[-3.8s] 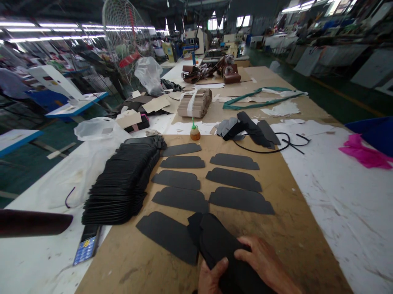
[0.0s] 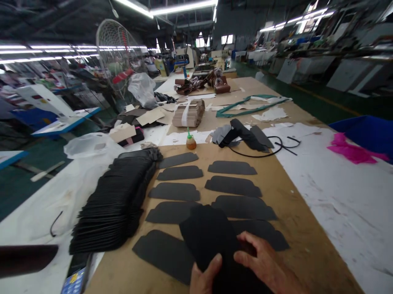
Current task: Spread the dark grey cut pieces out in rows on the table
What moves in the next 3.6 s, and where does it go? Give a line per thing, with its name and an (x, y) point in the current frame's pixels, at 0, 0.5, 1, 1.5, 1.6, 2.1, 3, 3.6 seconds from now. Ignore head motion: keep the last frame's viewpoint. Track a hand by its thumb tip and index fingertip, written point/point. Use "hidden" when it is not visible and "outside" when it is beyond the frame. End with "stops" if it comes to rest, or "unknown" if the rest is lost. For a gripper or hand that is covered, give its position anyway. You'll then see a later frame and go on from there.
stack of dark grey cut pieces: (212, 245) (315, 247) (303, 220) (318, 203) (319, 201) (307, 189) (296, 184) (296, 188)
dark grey cut piece: hidden hidden hidden hidden hidden hidden (284, 176) (275, 165)
left hand: (224, 256)/(219, 243) (321, 248)/(299, 236) (300, 215)/(295, 215) (320, 212)/(314, 210) (327, 216)/(308, 202) (300, 186)/(288, 189) (292, 178)/(279, 180) (288, 184)/(276, 186)
right hand: (235, 254)/(235, 248) (328, 240)/(334, 250) (314, 203)/(301, 199) (336, 205)/(326, 208) (341, 209)/(330, 210) (318, 179)/(307, 189) (302, 164)/(300, 168) (297, 158)/(291, 157)

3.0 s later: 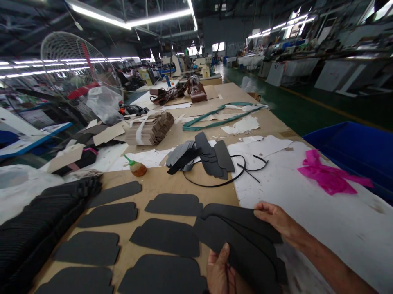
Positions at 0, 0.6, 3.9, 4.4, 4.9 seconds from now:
dark grey cut piece: (243, 219) (236, 198) stops
right hand: (253, 212)/(254, 215) (253, 198)/(249, 193) (222, 158)/(223, 153) (222, 151)/(224, 153) (215, 148)/(216, 151)

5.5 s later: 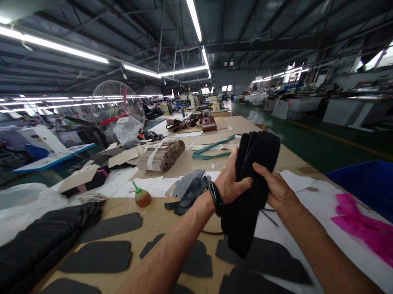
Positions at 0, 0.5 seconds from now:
stack of dark grey cut pieces: (249, 192) outside

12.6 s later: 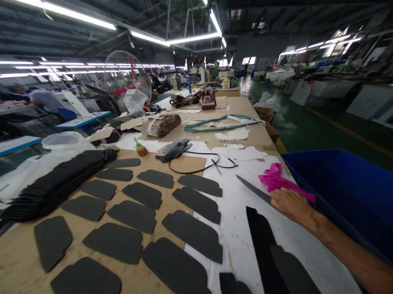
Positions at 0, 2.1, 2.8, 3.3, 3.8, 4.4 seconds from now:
dark grey cut piece: (255, 190) (264, 192) stops
dark grey cut piece: (263, 245) (265, 260) (312, 282) (314, 272) stops
right hand: (275, 200)/(277, 203) (265, 255)/(266, 237) (331, 292)/(317, 274) outside outside outside

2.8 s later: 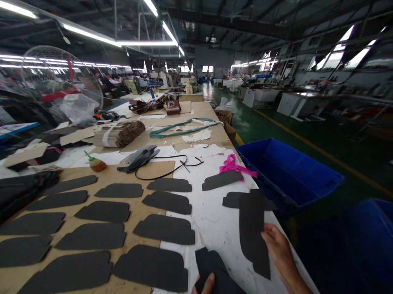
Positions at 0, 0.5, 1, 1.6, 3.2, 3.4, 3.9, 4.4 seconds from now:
stack of dark grey cut pieces: hidden outside outside (228, 289) hidden hidden hidden hidden
dark grey cut piece: hidden hidden hidden outside (282, 272) (283, 270) (267, 251) (255, 237)
right hand: (260, 230)/(254, 224) outside (250, 283)/outside outside outside outside/(311, 290) (298, 242)/(294, 234) (282, 217)/(280, 214)

